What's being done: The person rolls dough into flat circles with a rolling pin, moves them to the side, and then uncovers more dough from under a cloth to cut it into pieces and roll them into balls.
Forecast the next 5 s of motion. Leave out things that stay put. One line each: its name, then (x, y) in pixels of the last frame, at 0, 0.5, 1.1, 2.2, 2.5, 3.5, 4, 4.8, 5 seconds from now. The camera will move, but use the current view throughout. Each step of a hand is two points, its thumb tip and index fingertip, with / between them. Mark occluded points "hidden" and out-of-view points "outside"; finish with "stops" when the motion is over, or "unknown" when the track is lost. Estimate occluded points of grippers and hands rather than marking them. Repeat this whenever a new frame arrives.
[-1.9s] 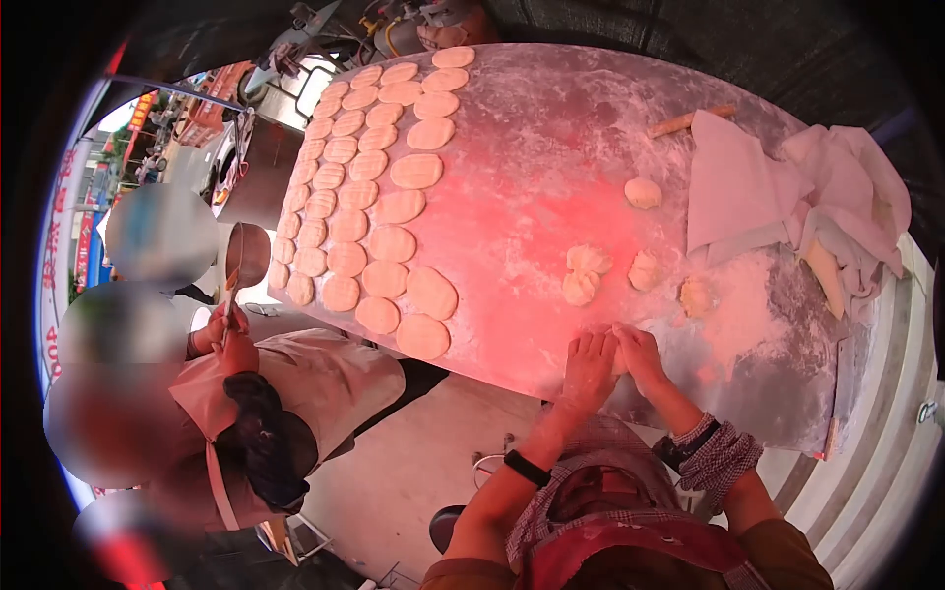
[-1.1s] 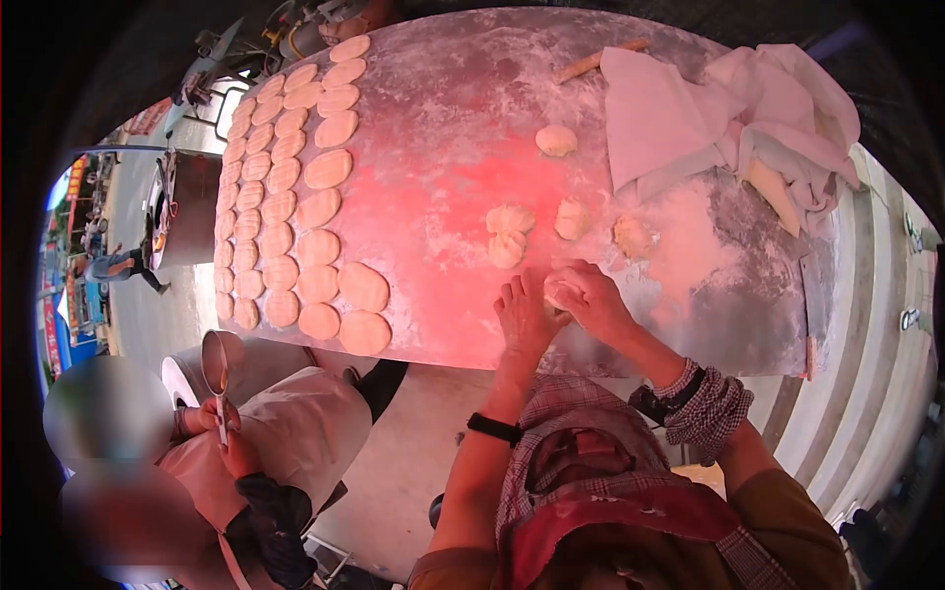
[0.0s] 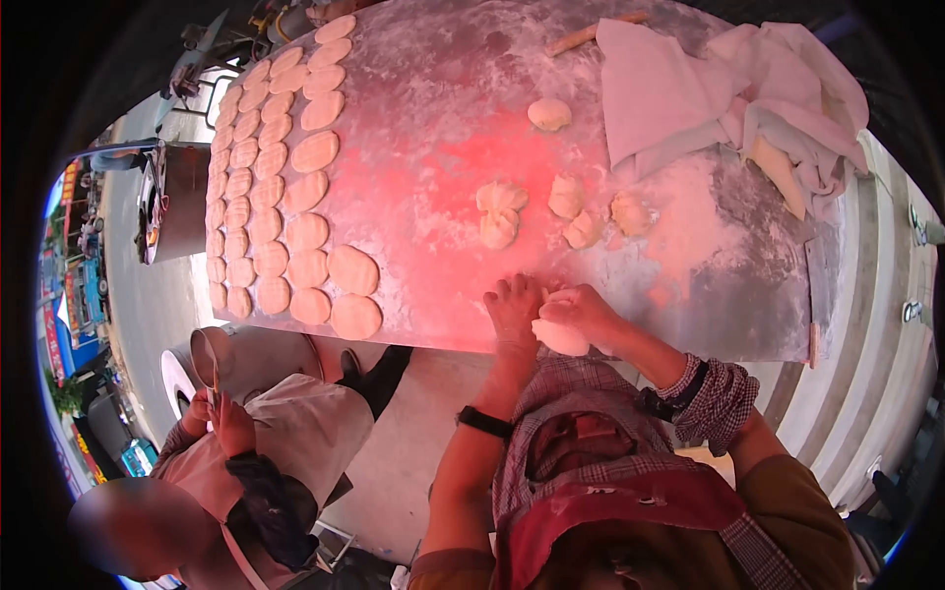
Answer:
smooth dough ball: (563, 336) (538, 308) (560, 321) (726, 301) (727, 320) (726, 304) (640, 308) (607, 390) (700, 329)
torn dough piece: (554, 302) (560, 260) stops
left hand: (533, 298)/(527, 285) (550, 327)/(532, 282) (544, 321)/(539, 310) (488, 277)/(457, 265) (487, 275)/(454, 266) (490, 276)/(455, 267) (504, 297)/(482, 275) (525, 281)/(512, 288) (482, 263)/(462, 259)
right hand: (542, 307)/(546, 313) (527, 285)/(524, 290) (553, 298)/(548, 303) (744, 282)/(748, 284) (733, 309)/(737, 309) (731, 299)/(734, 293) (667, 288)/(652, 283) (604, 397)/(595, 387) (703, 323)/(709, 312)

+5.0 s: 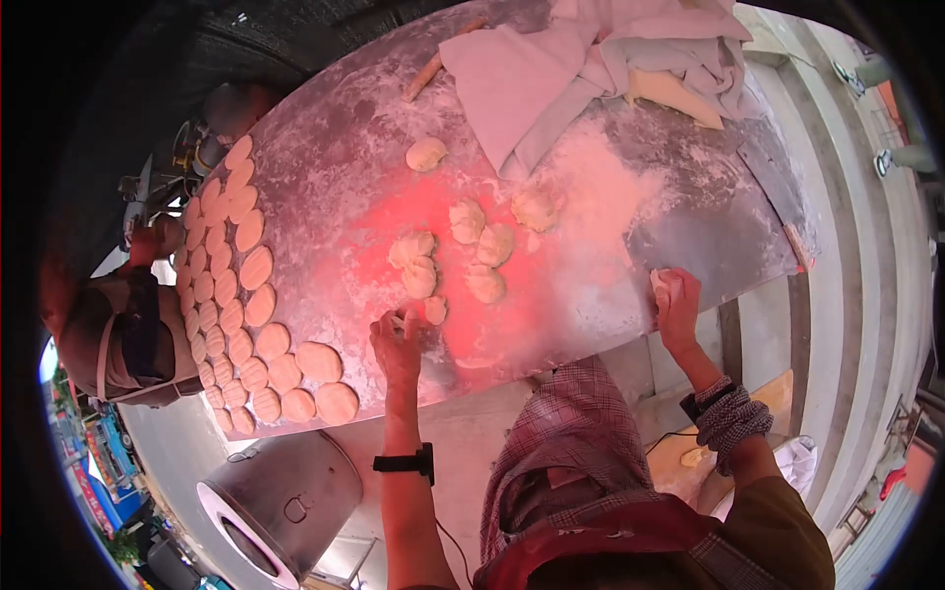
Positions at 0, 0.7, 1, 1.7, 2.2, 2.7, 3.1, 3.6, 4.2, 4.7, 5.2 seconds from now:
smooth dough ball: (663, 289) (671, 293) (652, 299) (676, 298) (560, 282) (526, 287) stops
rough dough lump: (533, 209) (533, 209) (533, 209) (533, 209) (533, 209) (665, 247) (663, 284) (668, 234) (682, 256) (651, 289) (668, 257)
left hand: (414, 315)/(398, 318) (400, 316)/(378, 308) stops
right hand: (657, 281)/(659, 268) (671, 267)/(675, 260) (655, 278)/(660, 268) (664, 283)/(669, 274) (555, 279)/(555, 263) (658, 252)/(657, 222) (650, 284)/(655, 271) (656, 235)/(666, 230) (678, 240)/(681, 238) (648, 277)/(654, 260) (661, 249)/(666, 240)

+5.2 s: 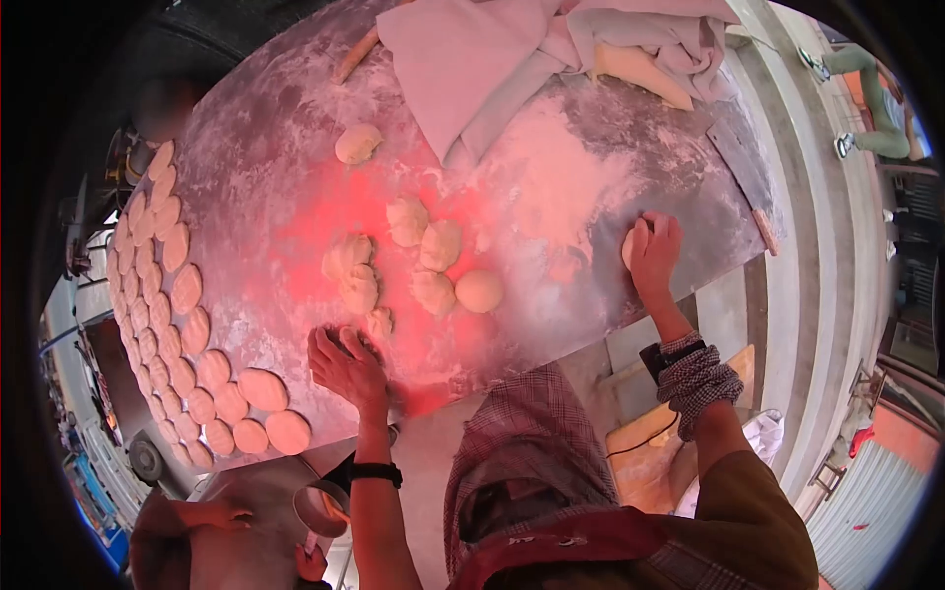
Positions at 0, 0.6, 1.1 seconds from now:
rough dough lump: (635, 248) (650, 271) (631, 257)
right hand: (629, 241)/(634, 231) (635, 267)/(637, 252) (624, 243)/(630, 232)

